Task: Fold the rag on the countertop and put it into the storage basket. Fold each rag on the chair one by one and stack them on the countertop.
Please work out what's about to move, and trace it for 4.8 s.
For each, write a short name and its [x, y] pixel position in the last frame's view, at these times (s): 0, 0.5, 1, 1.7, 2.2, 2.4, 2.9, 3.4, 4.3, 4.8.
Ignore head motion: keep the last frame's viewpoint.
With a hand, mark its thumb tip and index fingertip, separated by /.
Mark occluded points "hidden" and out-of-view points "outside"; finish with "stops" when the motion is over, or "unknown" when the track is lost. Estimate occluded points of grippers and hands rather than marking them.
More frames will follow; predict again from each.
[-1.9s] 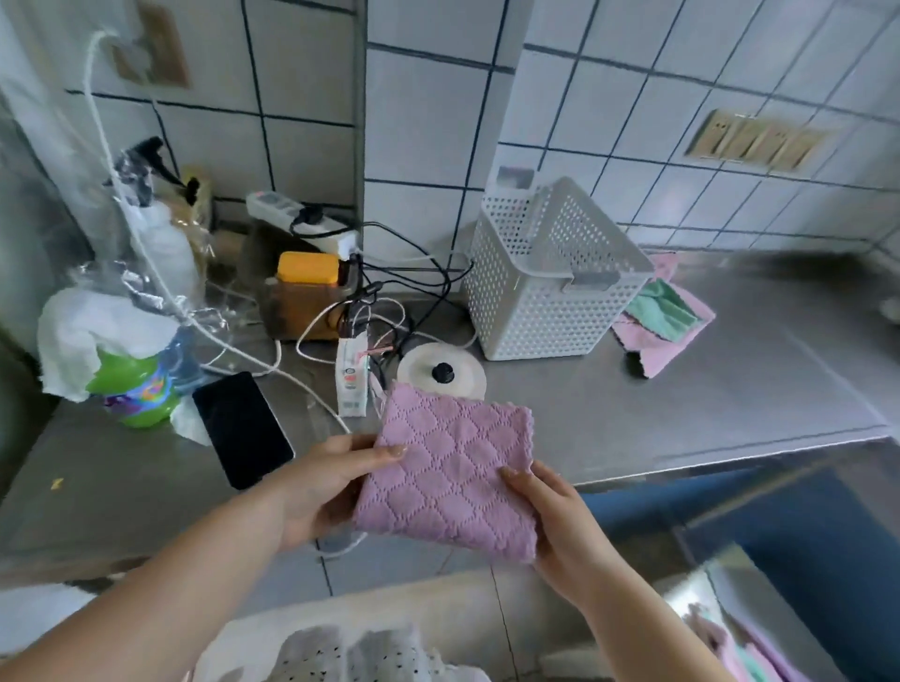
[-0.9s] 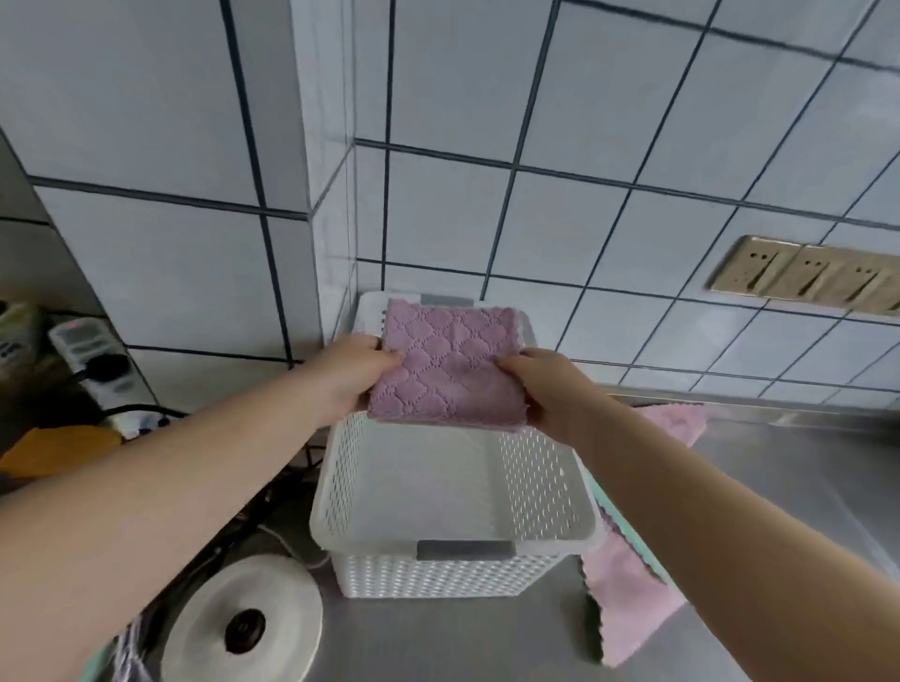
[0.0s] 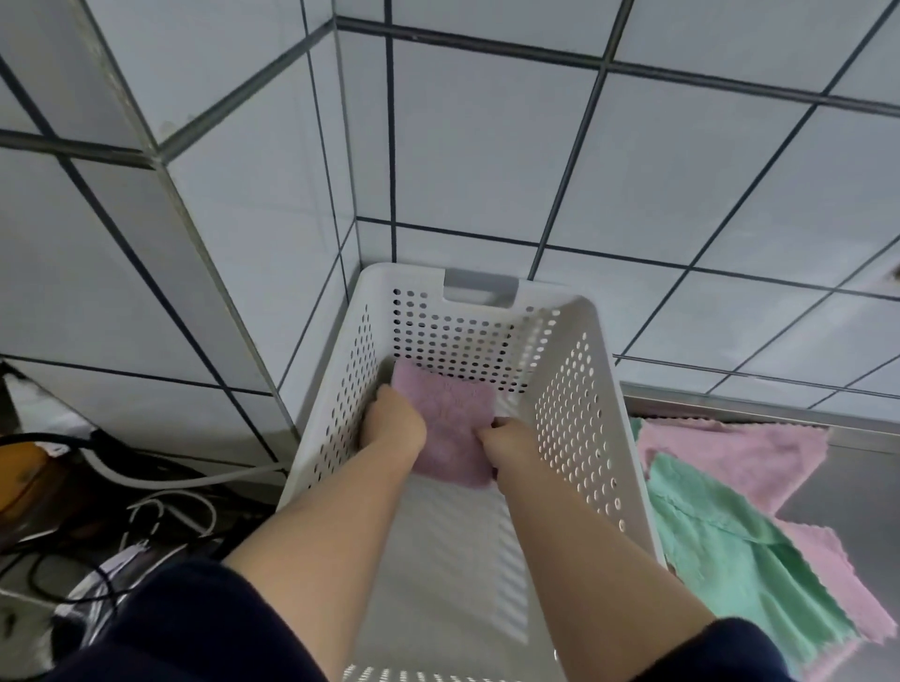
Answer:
left hand: [398, 415]/[389, 397] [430, 414]/[422, 376] [423, 420]/[403, 377] [470, 370]/[475, 352] [770, 670]/[815, 660] outside outside unknown
right hand: [474, 436]/[468, 437] [473, 422]/[492, 394] [441, 433]/[460, 393] [507, 385]/[506, 361] outside outside unknown

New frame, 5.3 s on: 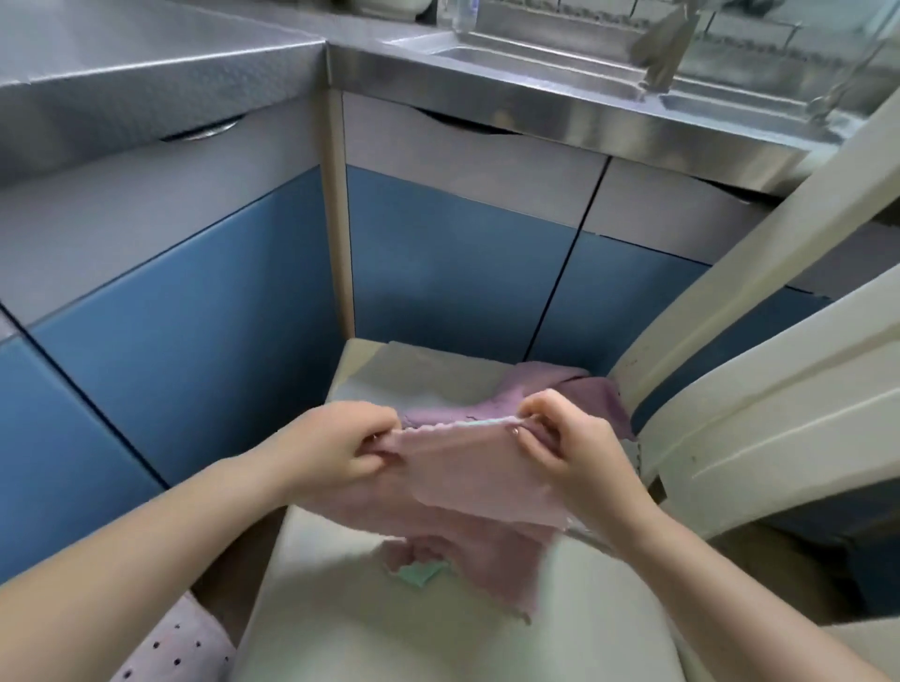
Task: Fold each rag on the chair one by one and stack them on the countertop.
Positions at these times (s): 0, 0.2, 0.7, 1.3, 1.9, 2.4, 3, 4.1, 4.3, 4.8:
pink rag with green backing: [464, 492] [471, 420] [465, 247] [423, 637] [413, 573] [410, 567] [390, 571] [408, 571] stops
left hand: [391, 452]/[375, 452] [380, 340]/[383, 347] [349, 158]/[343, 153] outside [314, 513]/[306, 484] [313, 497]/[309, 473] [320, 520]/[304, 510] [345, 522]/[357, 503] [396, 584]/[392, 545] [365, 547]/[360, 517]
right hand: [511, 430]/[516, 431] [566, 306]/[571, 306] [674, 165]/[661, 159] [568, 675]/outside [521, 494]/[522, 496] [525, 487]/[530, 477] [456, 524]/[457, 511] [462, 487]/[466, 481] [399, 576]/[401, 524] [436, 509]/[444, 484]

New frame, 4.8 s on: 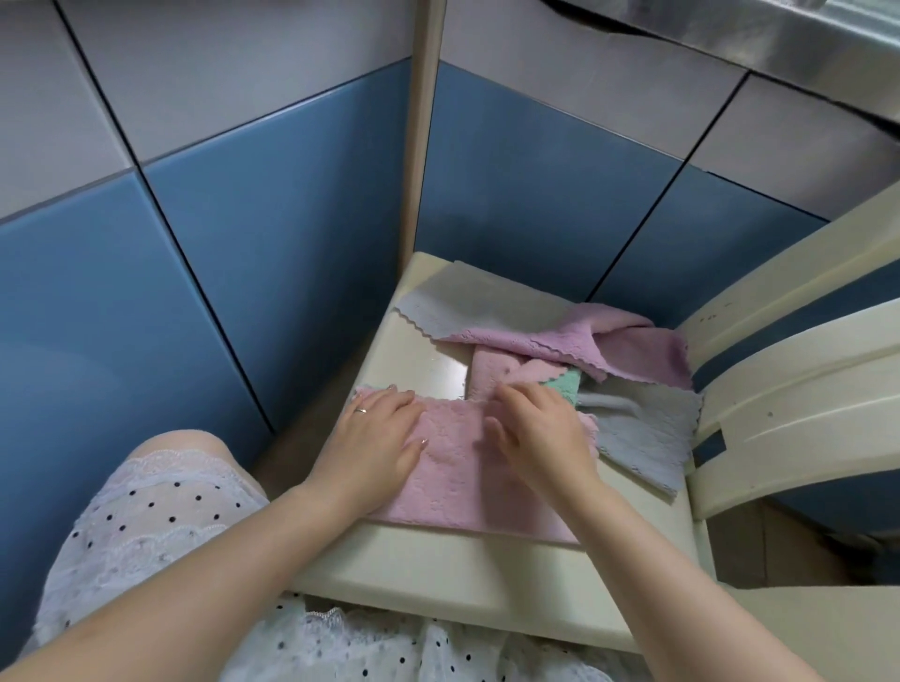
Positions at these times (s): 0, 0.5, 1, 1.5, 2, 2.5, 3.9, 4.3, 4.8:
pink rag with green backing: [457, 468] [462, 452] [459, 476] [429, 509] [426, 518] [439, 435] [442, 433] [439, 435] [404, 353]
left hand: [422, 439]/[416, 415] [387, 411]/[389, 389] [410, 410]/[412, 380] [379, 480]/[394, 458] [346, 594]/[388, 546] [392, 411]/[368, 444] [414, 413]/[409, 363] [394, 421]/[385, 387] [340, 332]/[330, 316]
right hand: [493, 417]/[499, 399] [461, 391]/[478, 387] [509, 392]/[497, 402] [489, 523]/[471, 486] [466, 613]/[441, 573] [487, 408]/[482, 423] [464, 420]/[489, 394] [474, 432]/[502, 452] [478, 339]/[485, 344]

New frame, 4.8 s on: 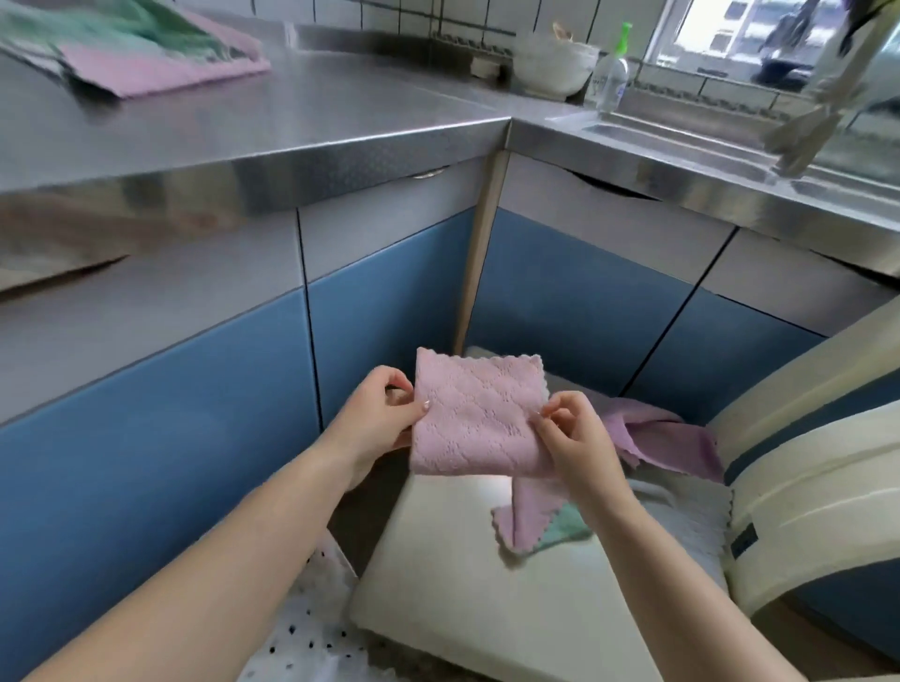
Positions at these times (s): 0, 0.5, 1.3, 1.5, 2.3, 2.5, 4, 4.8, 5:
pink rag with green backing: [478, 415] outside outside outside hidden hidden hidden hidden hidden
green rag with pink backing: [539, 518] hidden hidden hidden [557, 488] [555, 488] [626, 297] [553, 564] [529, 620]
left hand: [428, 399]/[421, 387] outside outside [37, 56]/[46, 67] [541, 548]/[513, 512] [537, 527]/[519, 513] [557, 184]/[552, 172] [446, 539]/[438, 546] [432, 596]/[418, 599]
right hand: [529, 411]/[535, 415] [239, 80]/[196, 53] outside [160, 115]/[148, 111] [601, 473]/[591, 439] [588, 448]/[582, 441] [862, 226]/[836, 220] [713, 599]/[700, 600] [668, 656]/[654, 660]

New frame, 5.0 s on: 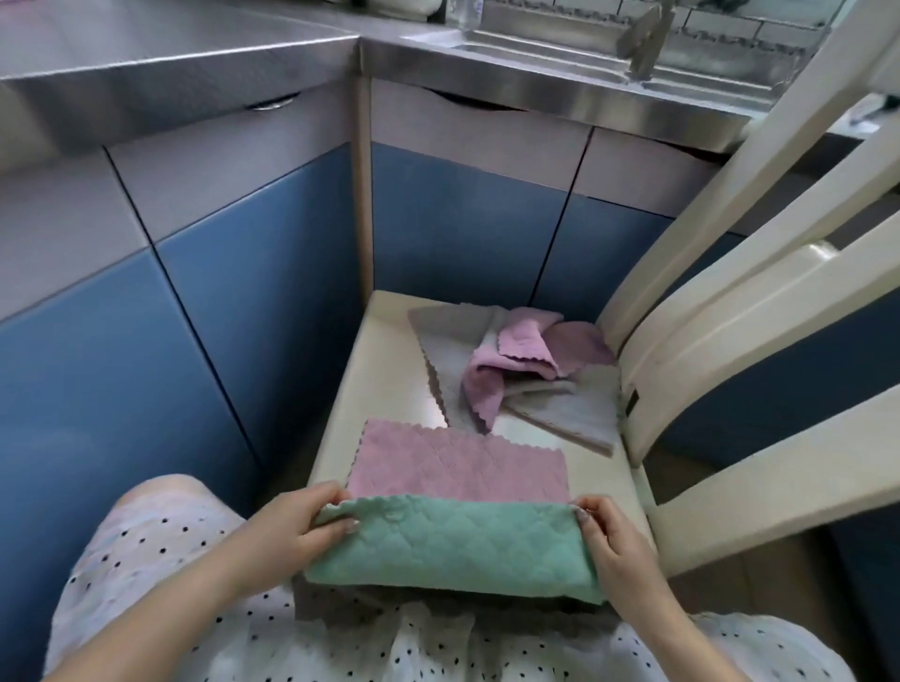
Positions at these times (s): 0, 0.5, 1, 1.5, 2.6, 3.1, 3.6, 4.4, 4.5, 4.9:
green rag with pink backing: [457, 518] [464, 491] [463, 490] [456, 487] [401, 498] [405, 502] [401, 435] [398, 441] stops
left hand: [361, 521]/[348, 528] [382, 427]/[372, 408] [387, 423]/[367, 400] [438, 488]/[429, 469] [345, 490]/[350, 494] [353, 567]/[382, 512] [352, 445]/[345, 411] [349, 432]/[347, 412] [355, 435]/[360, 416] [377, 438]/[365, 400]
right hand: [577, 512]/[565, 517] [575, 445]/[566, 441] [577, 442]/[575, 435] [460, 499]/[467, 480] [444, 510]/[424, 495] [476, 584]/[439, 514] [446, 417]/[447, 431] [444, 402]/[457, 387] [430, 405]/[435, 387] [389, 444]/[404, 403]

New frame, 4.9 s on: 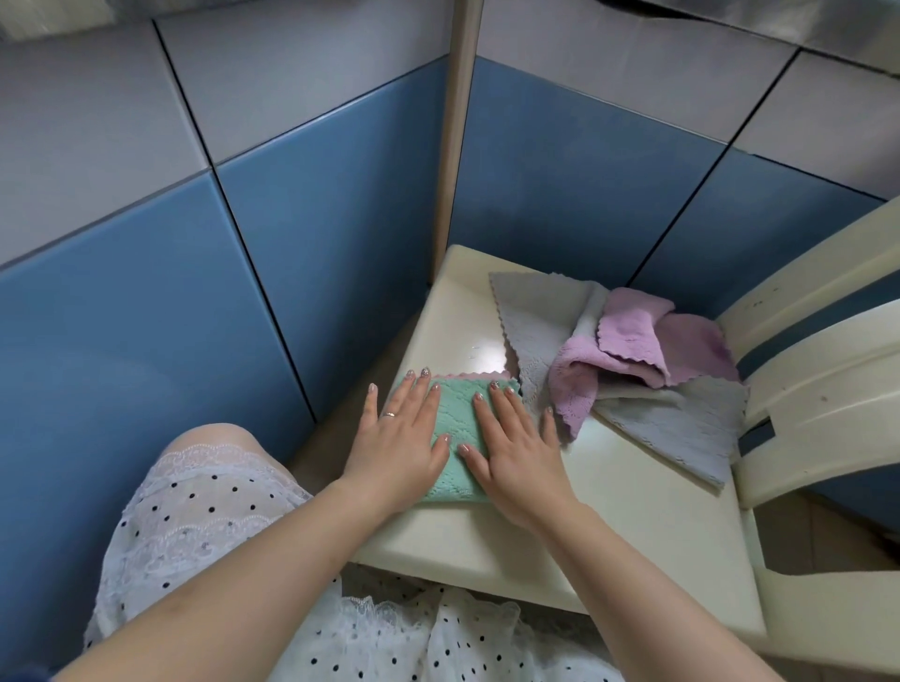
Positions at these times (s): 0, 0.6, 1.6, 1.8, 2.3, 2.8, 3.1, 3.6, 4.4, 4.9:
green rag with pink backing: [461, 436] [462, 441] outside hidden hidden outside outside outside hidden hidden
gray and purple rag: [553, 345] [553, 345] [553, 345] [553, 345] [553, 345] [553, 345] [553, 345] [553, 345] [553, 345] [572, 346]
left hand: [445, 432]/[433, 378] [410, 422]/[412, 405] outside unknown
right hand: [458, 442]/[476, 388] [509, 436]/[517, 428] outside unknown

